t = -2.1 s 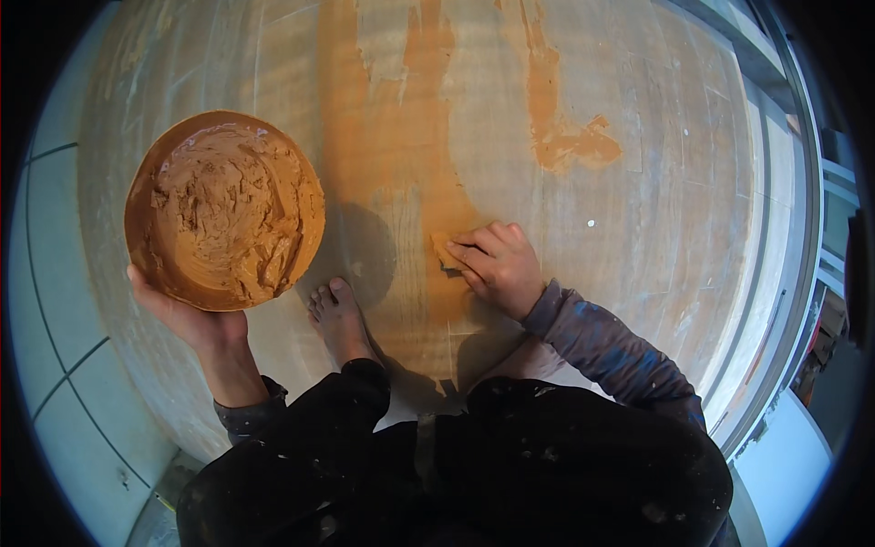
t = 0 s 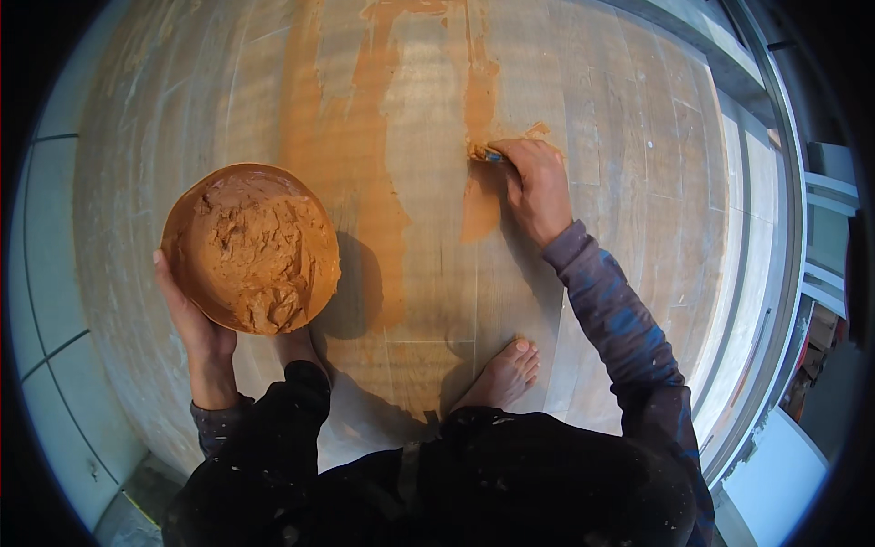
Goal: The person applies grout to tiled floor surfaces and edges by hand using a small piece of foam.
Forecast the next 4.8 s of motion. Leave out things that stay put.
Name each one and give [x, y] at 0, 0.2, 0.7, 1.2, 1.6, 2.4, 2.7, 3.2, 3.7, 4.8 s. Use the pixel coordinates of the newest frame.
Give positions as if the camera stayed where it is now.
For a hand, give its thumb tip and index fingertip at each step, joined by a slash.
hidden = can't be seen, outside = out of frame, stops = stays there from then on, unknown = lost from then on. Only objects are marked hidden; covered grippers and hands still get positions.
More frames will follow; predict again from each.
round bowl of orange grout: [250, 249] [252, 266] [223, 290] [219, 267] [239, 271] [225, 326] [218, 340] [189, 361] [190, 345] [186, 355]
small grout-covered foam piece: [483, 152] [489, 227] [451, 301] [412, 196] [431, 388] [380, 410] [363, 394] [342, 419] [336, 419] [321, 377]
left hand: [165, 256]/[200, 225] [148, 282]/[183, 243] [137, 303]/[164, 268] [142, 267]/[172, 235] [153, 268]/[185, 237] [145, 338]/[170, 298] [146, 353]/[166, 314] [124, 373]/[139, 335] [127, 357]/[143, 321] [122, 373]/[135, 335]
right hand: [501, 193]/[490, 175] [509, 241]/[491, 218] [455, 335]/[445, 317] [439, 228]/[420, 204] [450, 406]/[436, 385] [395, 419]/[384, 410] [377, 409]/[369, 401] [356, 425]/[346, 418] [348, 421]/[335, 413] [340, 386]/[325, 375]

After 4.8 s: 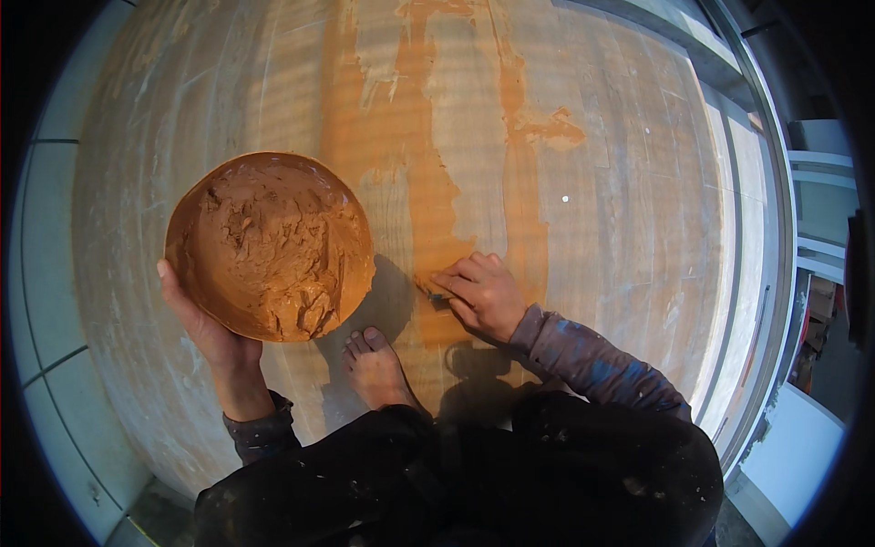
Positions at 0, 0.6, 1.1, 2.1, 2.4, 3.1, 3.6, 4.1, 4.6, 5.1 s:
round bowl of orange grout: [269, 246] [316, 235] [429, 221] [196, 410] [225, 488] [216, 472] [218, 495] [227, 512] stops
small grout-covered foam piece: [432, 287] [547, 233] [637, 276] [335, 212] [263, 284] [234, 350] [231, 404] [271, 469] [298, 502] [260, 461]
left hand: [157, 267]/[191, 218] [178, 252]/[227, 196] [262, 210]/[326, 159] [158, 472]/[160, 431] [204, 536]/[197, 505] [199, 507]/[196, 483] [208, 524]/[203, 504] [220, 541]/[214, 522] unknown
right hand: [453, 296]/[439, 282] [561, 265]/[550, 241] [643, 289]/[638, 267] [354, 222]/[342, 206] [276, 298]/[273, 291] [247, 360]/[246, 356] [245, 413]/[239, 408] [279, 471]/[270, 466] [303, 498]/[293, 494] [263, 460]/[256, 458]

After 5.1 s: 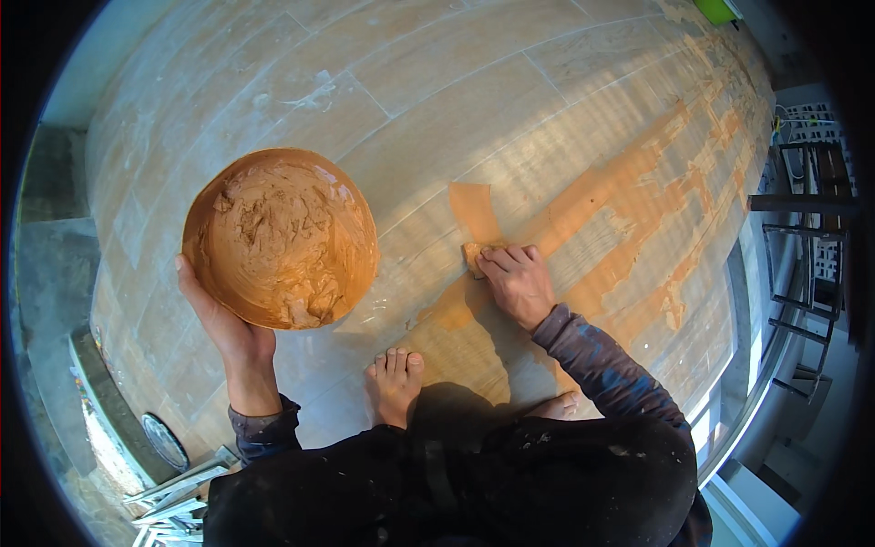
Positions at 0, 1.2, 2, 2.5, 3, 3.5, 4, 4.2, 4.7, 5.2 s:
round bowl of orange grout: [280, 239] [298, 253] [309, 186] [293, 181] [298, 169] [271, 179] [204, 234] [154, 303] [141, 468] [157, 464]
small grout-covered foam piece: [476, 258] [475, 296] [318, 278] [561, 58] [539, 46] [389, 151] [353, 171] [264, 264] [198, 329] [217, 303]
left hand: [179, 260]/[208, 220] [196, 257]/[237, 221] [213, 185]/[261, 166] [209, 190]/[244, 173] [222, 173]/[250, 163] [196, 193]/[223, 180] [139, 269]/[159, 246] [108, 348]/[119, 318] [134, 511]/[134, 490] [144, 494]/[149, 480]
right hand: [490, 263]/[479, 250] [476, 317]/[479, 297] [326, 281]/[319, 259] [558, 69]/[560, 67] [538, 57]/[540, 48] [412, 168]/[403, 147] [356, 196]/[349, 170] [273, 291]/[260, 267] [202, 336]/[205, 323] [228, 318]/[219, 304]

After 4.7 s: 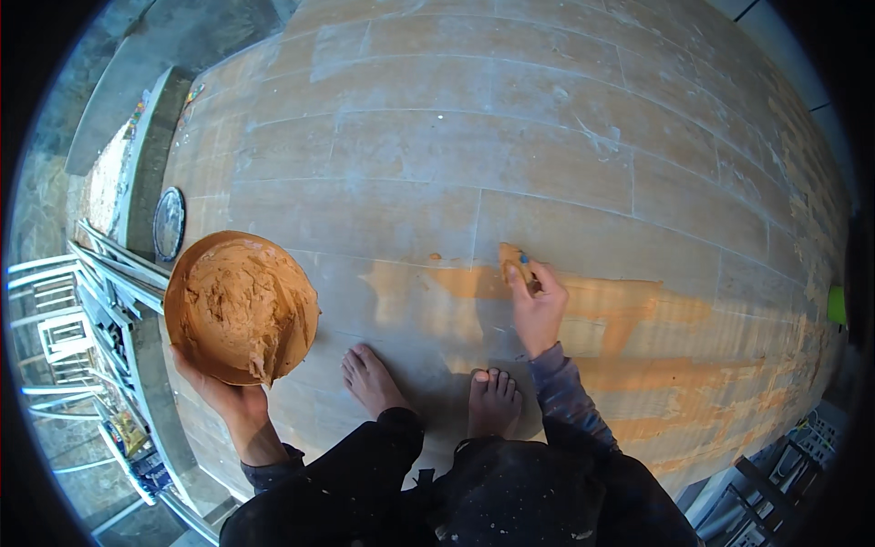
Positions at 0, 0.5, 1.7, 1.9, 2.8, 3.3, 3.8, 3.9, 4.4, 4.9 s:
round bowl of orange grout: [241, 308] [246, 305] [173, 287] [162, 293] [139, 321] [144, 395] [157, 423] [158, 422] [162, 419] [162, 410]
small grout-covered foam piece: [515, 263] [517, 247] [344, 282] [318, 282] [216, 281] [164, 294] [166, 307] [159, 299] [203, 324] [192, 311]
left hand: [173, 355]/[189, 319] [199, 332]/[209, 311] [136, 306]/[151, 287] [129, 315]/[140, 298] [118, 349]/[124, 335] [128, 415]/[133, 406] [141, 442]/[148, 436] unknown
right hand: [520, 275]/[528, 267] [517, 268]/[523, 252] [337, 291]/[342, 287] [315, 288]/[316, 280] [223, 287]/[216, 286] [168, 291]/[164, 291] [167, 304]/[165, 305] [163, 295]/[159, 297] [203, 316]/[199, 318] [196, 308]/[190, 310]

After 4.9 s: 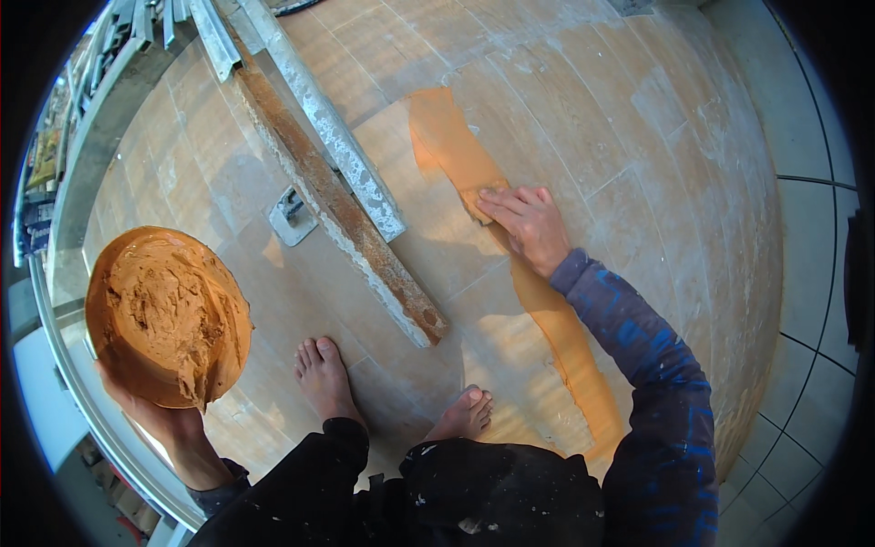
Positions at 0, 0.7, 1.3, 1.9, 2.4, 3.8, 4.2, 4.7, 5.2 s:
round bowl of orange grout: [168, 317] [239, 304] [209, 342] [247, 356] [498, 292] [638, 424] [638, 423] [639, 420] [625, 403]
small grout-covered foam piece: [480, 205] [508, 329] [510, 321] [528, 397] [552, 395] [628, 483] [628, 491] [618, 472] [646, 464]
left hand: [99, 365]/[115, 327] [153, 351]/[174, 304] [139, 402]/[150, 353] [161, 425]/[172, 363] [382, 327]/[411, 230] [659, 437]/[654, 407] unknown
right hand: [504, 220]/[481, 203] [520, 340]/[513, 325] [522, 344]/[511, 327] [535, 416]/[522, 404] [560, 412]/[551, 398] [619, 488]/[626, 484] [624, 495]/[630, 492] [609, 481]/[620, 475] [644, 467]/[649, 464]

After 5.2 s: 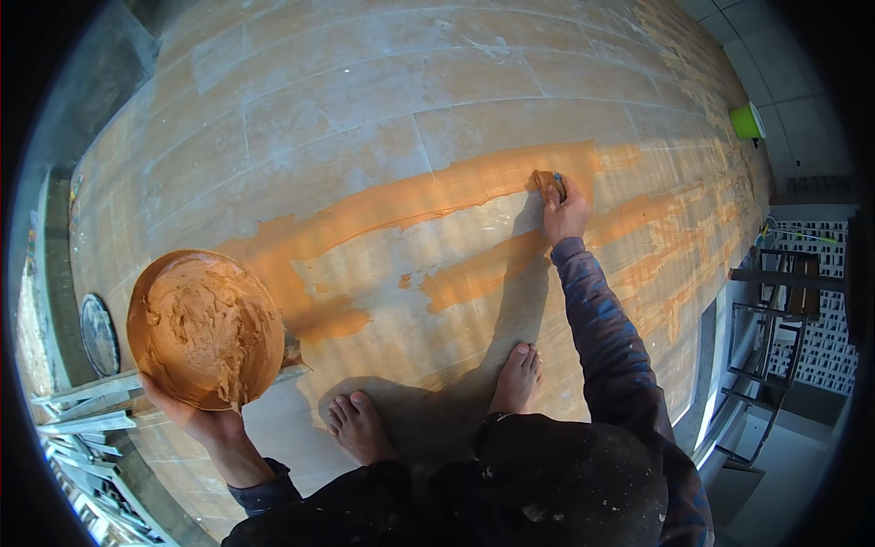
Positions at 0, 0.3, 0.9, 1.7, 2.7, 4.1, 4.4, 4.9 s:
round bowl of orange grout: [206, 330] [194, 317] [160, 377] [157, 381] [155, 403] [274, 309] [319, 323] [478, 350]
small grout-covered foam piece: [550, 185] [456, 193] [349, 300] [404, 321] [302, 351] [500, 359] [528, 351] [579, 387]
left hand: [139, 379]/[154, 338] [129, 365]/[146, 327] [115, 430]/[122, 387] [114, 423]/[121, 386] [117, 449]/[120, 413] [176, 357]/[200, 303] [204, 377]/[234, 307] [435, 440]/[410, 357]
right hand: [551, 189]/[555, 177] [462, 208]/[466, 188] [354, 309]/[353, 290] [408, 335]/[408, 317] [321, 356]/[305, 352] [510, 380]/[497, 364] [538, 365]/[530, 349] [590, 401]/[582, 389]

